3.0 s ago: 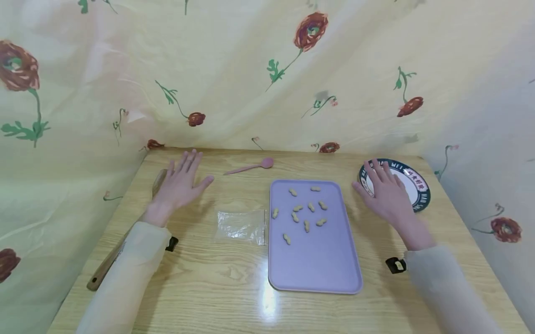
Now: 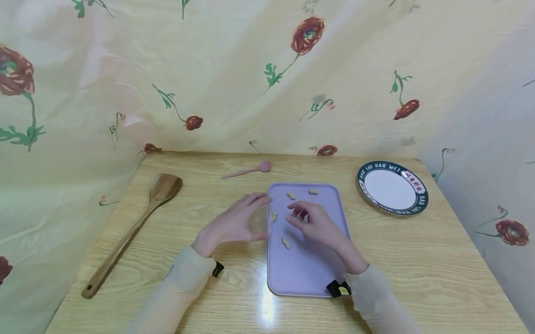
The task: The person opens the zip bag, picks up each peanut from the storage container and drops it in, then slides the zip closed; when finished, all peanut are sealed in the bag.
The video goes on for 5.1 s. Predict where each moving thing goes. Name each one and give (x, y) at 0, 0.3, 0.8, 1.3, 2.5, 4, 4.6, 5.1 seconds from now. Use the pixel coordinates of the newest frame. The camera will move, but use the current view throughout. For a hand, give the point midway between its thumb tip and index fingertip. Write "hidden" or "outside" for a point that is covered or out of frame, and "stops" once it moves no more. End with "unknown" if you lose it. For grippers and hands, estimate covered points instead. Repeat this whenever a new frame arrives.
clear plastic zip bag: (257, 222) (267, 221) (273, 224) (268, 224) (252, 223) stops
right hand: (296, 214) (292, 213) (291, 219) (286, 221) (274, 220) (272, 223) (276, 222) (278, 222)

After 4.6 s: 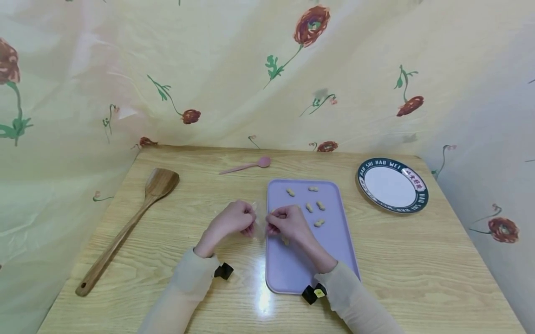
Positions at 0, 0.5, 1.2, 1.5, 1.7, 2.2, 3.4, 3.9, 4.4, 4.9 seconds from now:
left hand: (263, 221) (258, 222) (247, 229) (247, 230) (250, 229) (260, 219) (268, 221) (264, 220) stops
right hand: (276, 220) (277, 220) (280, 222) (279, 221) (279, 222) (279, 221) (275, 222) (276, 220) (302, 200) (327, 207)

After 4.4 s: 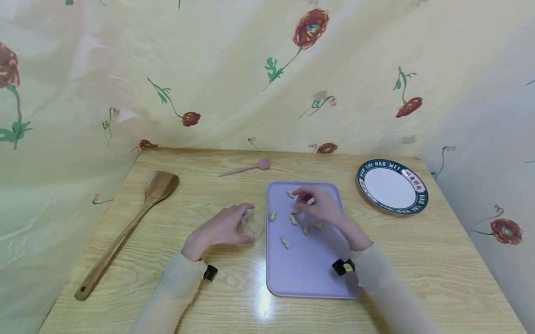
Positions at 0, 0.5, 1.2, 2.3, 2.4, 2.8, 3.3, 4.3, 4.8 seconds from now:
peanut in shell: (321, 207) (321, 207) (322, 204) (268, 219) (266, 220) (261, 225) hidden hidden hidden
right hand: (302, 202) (327, 208) (329, 206) (275, 224) (272, 225) (269, 228) (270, 228) (310, 218) (325, 223)

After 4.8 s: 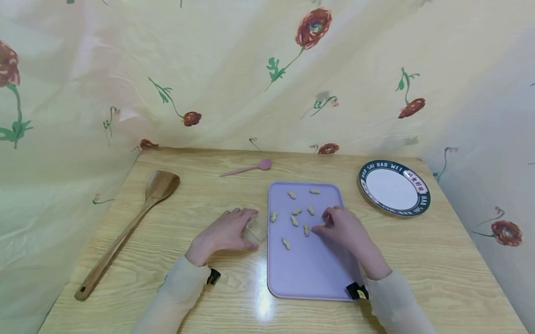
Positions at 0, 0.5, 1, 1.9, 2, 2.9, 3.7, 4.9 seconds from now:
peanut in shell: (322, 225) (322, 225) (321, 224) (276, 222) (270, 223) (263, 228) hidden hidden
right hand: (327, 224) (327, 228) (325, 227) (283, 224) (277, 225) (270, 229) (290, 217) (318, 213)

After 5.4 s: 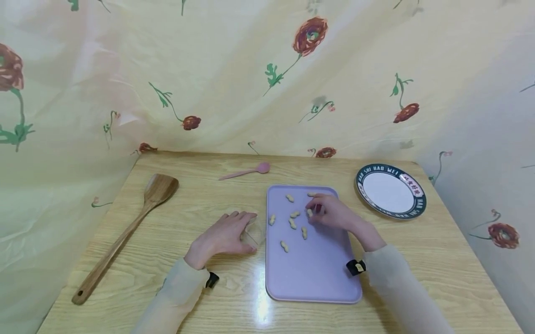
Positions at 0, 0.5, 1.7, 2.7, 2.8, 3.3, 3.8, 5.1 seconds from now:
peanut in shell: (309, 212) (294, 214) (263, 228) (261, 229) hidden hidden hidden hidden
right hand: (317, 215) (300, 216) (269, 232) (270, 232) (271, 231) (285, 213) (314, 192) (320, 195)

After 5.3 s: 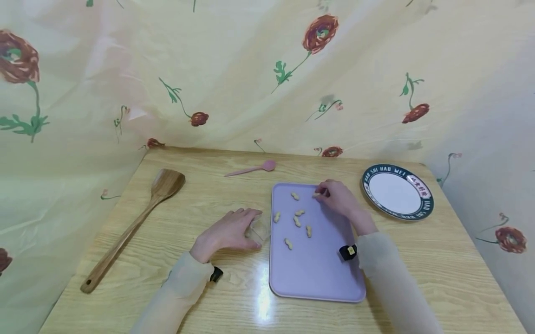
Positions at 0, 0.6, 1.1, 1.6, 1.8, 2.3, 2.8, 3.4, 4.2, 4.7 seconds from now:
peanut in shell: (318, 194) (303, 207) (278, 219) (266, 231) (264, 233) (263, 234) hidden hidden hidden hidden
right hand: (325, 195) (310, 206) (288, 219) (277, 230) (275, 232) (275, 233) (275, 232) (296, 223) (313, 233) (314, 233)

